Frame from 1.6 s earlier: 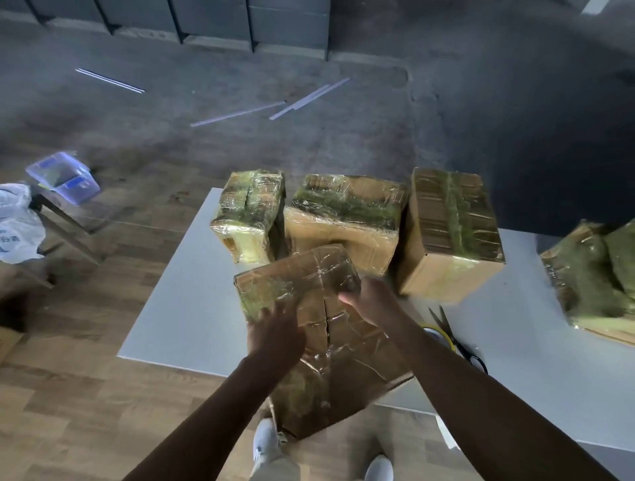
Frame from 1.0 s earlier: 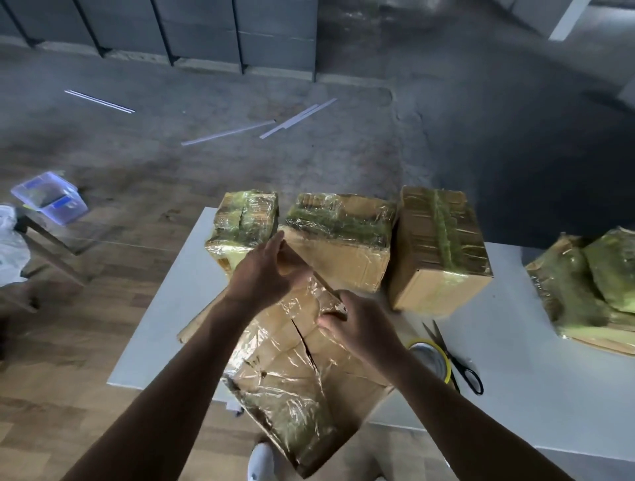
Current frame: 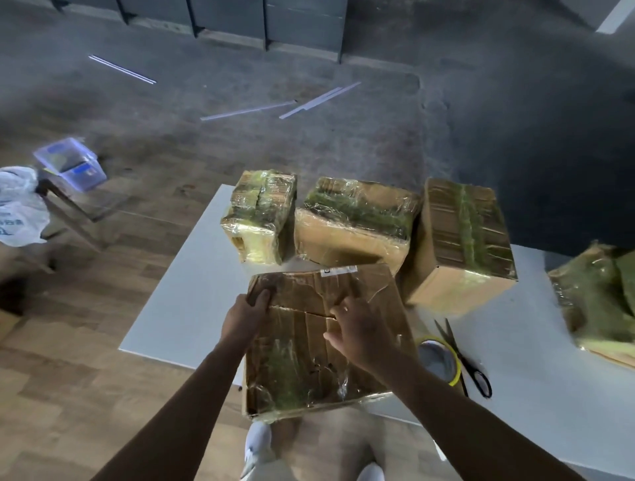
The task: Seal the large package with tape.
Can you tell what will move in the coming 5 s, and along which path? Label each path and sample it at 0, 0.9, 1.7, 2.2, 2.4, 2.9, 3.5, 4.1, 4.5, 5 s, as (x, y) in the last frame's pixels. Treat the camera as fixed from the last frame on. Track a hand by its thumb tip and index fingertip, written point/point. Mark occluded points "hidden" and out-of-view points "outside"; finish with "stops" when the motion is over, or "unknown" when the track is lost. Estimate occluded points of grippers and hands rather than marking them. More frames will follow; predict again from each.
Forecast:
yellow tape roll: (437, 363) (437, 363) (437, 363) (437, 363) (437, 363) (437, 363) (440, 365) (444, 336) (427, 311) (382, 303)
left hand: (267, 289)/(261, 298) (314, 338)/(317, 326) (309, 360)/(314, 332) (302, 391)/(309, 351) (302, 387)/(308, 346) (359, 361)/(355, 330) (428, 368)/(431, 352) (406, 337)/(419, 345) (390, 309)/(399, 317) (350, 301)/(352, 306)
right hand: (324, 331)/(330, 308) (321, 336)/(326, 323) (335, 322)/(332, 296) (344, 330)/(338, 330) (351, 332)/(341, 328) (399, 340)/(393, 330) (457, 367)/(462, 354) (458, 344)/(473, 341) (438, 321)/(455, 306) (395, 313)/(406, 281)

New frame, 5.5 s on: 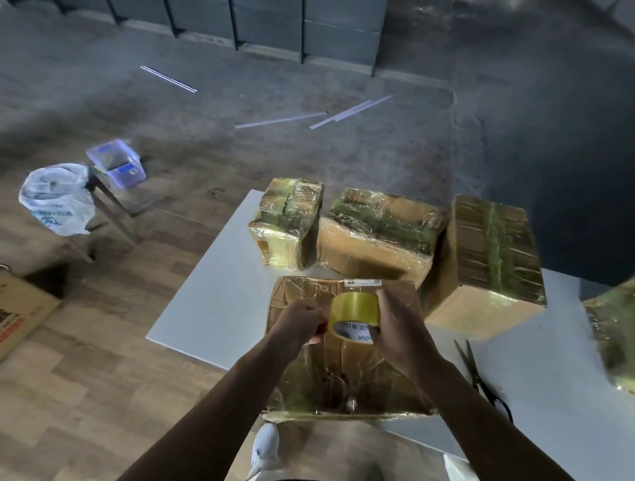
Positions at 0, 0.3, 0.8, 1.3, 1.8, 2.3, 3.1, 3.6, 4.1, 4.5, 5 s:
yellow tape roll: (354, 317) (340, 302) (323, 311) (315, 315) (310, 320) (309, 320) (309, 319) (311, 316) (353, 331) (356, 328) (381, 347)
left hand: (322, 315)/(328, 324) (310, 290)/(312, 306) (255, 291)/(257, 299) (258, 287)/(255, 298) (254, 292)/(251, 302) (271, 303)/(269, 314) (266, 299)/(269, 315) (280, 297)/(272, 309) (291, 298)/(275, 284) (321, 334)/(319, 312) (326, 343)/(319, 309)
right hand: (366, 321)/(370, 290) (348, 315)/(354, 280) (306, 315)/(304, 273) (299, 317)/(294, 292) (294, 317)/(287, 292) (291, 319)/(287, 294) (293, 319)/(290, 295) (311, 332)/(300, 289) (349, 333)/(334, 303) (357, 344)/(344, 316) (374, 348)/(359, 309)

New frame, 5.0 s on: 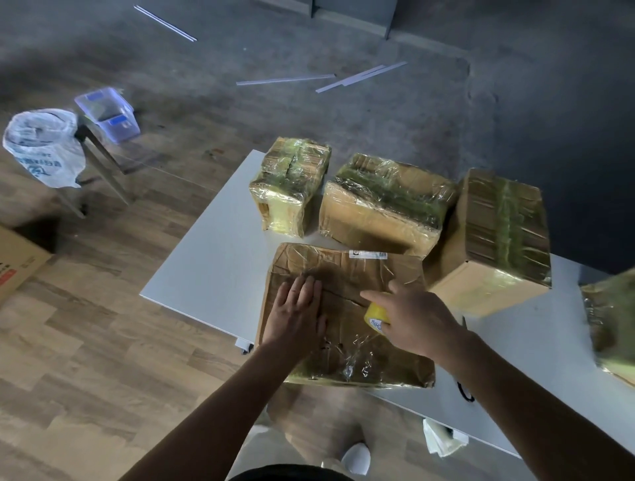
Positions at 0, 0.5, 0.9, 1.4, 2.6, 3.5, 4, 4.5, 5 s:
large flat cardboard box: (345, 317) (345, 317) (347, 317) (347, 316) (351, 318) (351, 317) (353, 316) (346, 315) (385, 297)
yellow tape roll: (379, 317) (387, 313) (412, 327) (414, 325) (449, 356) (447, 356) (443, 357) (441, 359) (480, 311)
left hand: (324, 311)/(319, 276) (334, 323)/(340, 286) (342, 319)/(345, 285) (353, 336)/(362, 297) (390, 342)/(400, 311) (419, 376)/(427, 345) (361, 321)/(359, 299) (397, 396)/(418, 332) (399, 342)/(441, 293)
right hand: (374, 318)/(361, 279) (390, 329)/(379, 285) (407, 327)/(394, 294) (412, 325)/(396, 292) (442, 359)/(432, 332) (439, 357)/(432, 332) (432, 354)/(426, 324) (435, 360)/(427, 329) (476, 314)/(480, 271)

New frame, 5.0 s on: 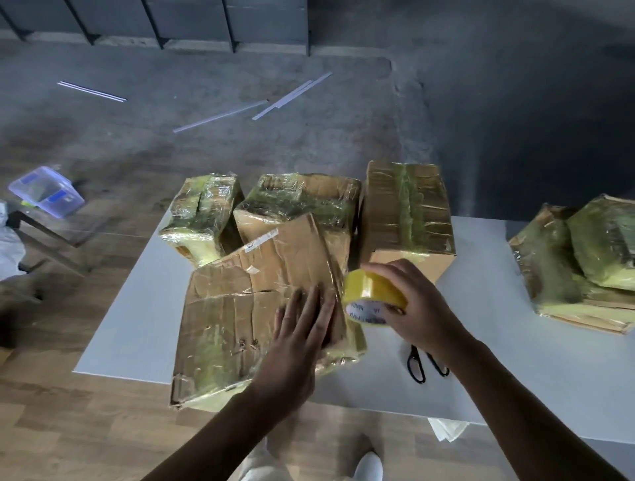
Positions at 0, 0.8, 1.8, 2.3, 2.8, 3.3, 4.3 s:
large flat cardboard box: (266, 312) (261, 279) (273, 319) (270, 316) (256, 323) (271, 339) (302, 339)
yellow tape roll: (373, 298) (356, 255) (341, 254) (329, 311) (290, 315) (270, 314) (319, 340)
left hand: (315, 348)/(329, 292) (279, 314)/(257, 258) (264, 332)/(260, 257) (235, 328)/(237, 253) (234, 344)/(234, 255) (213, 348)/(194, 294) (226, 370)/(233, 327)
right hand: (373, 301)/(362, 261) (370, 253)/(344, 201) (365, 242)/(316, 192) (328, 314)/(296, 279) (289, 315)/(260, 288) (281, 321)/(254, 285) (320, 350)/(299, 313)

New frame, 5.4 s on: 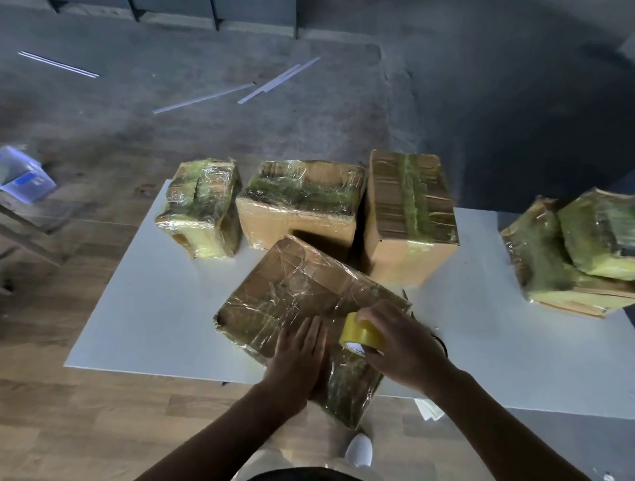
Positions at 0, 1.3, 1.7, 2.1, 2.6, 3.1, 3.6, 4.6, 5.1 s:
large flat cardboard box: (313, 322) (313, 322) (307, 318) (300, 315) (309, 304) (277, 295) (295, 322) (304, 331) (306, 332)
yellow tape roll: (361, 335) (426, 375) (406, 370) (401, 339) (341, 242) (357, 287) (277, 270) (280, 319) (303, 319)
left hand: (311, 372)/(321, 319) (350, 432)/(366, 336) (377, 382)/(366, 335) (356, 354)/(354, 297) (277, 300)/(282, 234) (239, 299)/(244, 240) (206, 307)/(213, 284) (240, 344)/(239, 301) (246, 342)/(251, 301)
right hand: (362, 357)/(353, 321) (429, 381)/(406, 348) (400, 379)/(394, 348) (397, 351)/(392, 314) (364, 251)/(338, 198) (371, 288)/(336, 252) (293, 279)/(273, 234) (281, 322)/(263, 286) (303, 323)/(285, 290)

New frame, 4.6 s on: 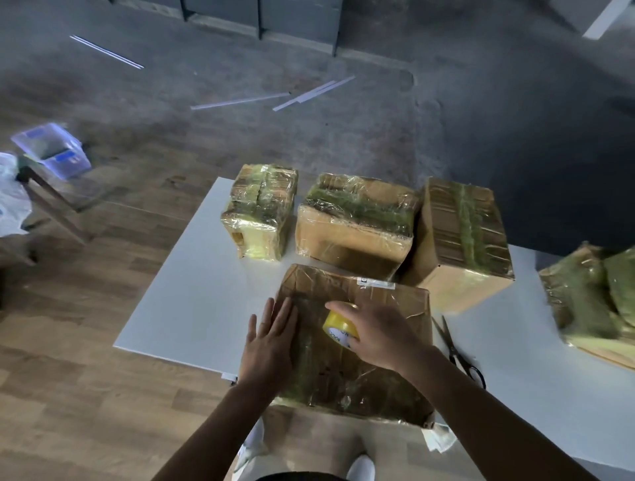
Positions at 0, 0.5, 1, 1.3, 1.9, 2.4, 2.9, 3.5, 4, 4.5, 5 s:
yellow tape roll: (341, 328) (363, 332) (369, 329) (361, 327) (370, 323) (358, 317) (358, 317) (358, 317) (356, 315) (339, 304) (353, 308)
black-handled scissors: (456, 354) (456, 354) (456, 354) (456, 354) (456, 354) (456, 354) (459, 353) (451, 363) (416, 343) (397, 348) (402, 333)
left hand: (291, 348)/(295, 305) (298, 347)/(307, 307) (312, 356)/(324, 323) (318, 344)/(334, 312) (280, 333)/(270, 310) (419, 337)/(434, 320) (474, 364)/(486, 360) (443, 334)/(453, 325) (352, 309)/(377, 291) (340, 313)/(354, 276) (358, 320)/(367, 284)
right hand: (341, 332)/(327, 294) (362, 335)/(346, 301) (372, 349)/(356, 305) (364, 341)/(348, 299) (370, 338)/(373, 298) (410, 334)/(412, 315) (463, 369)/(470, 356) (453, 385)/(455, 369) (417, 357)/(416, 343) (392, 359)/(406, 346) (396, 344)/(413, 328)

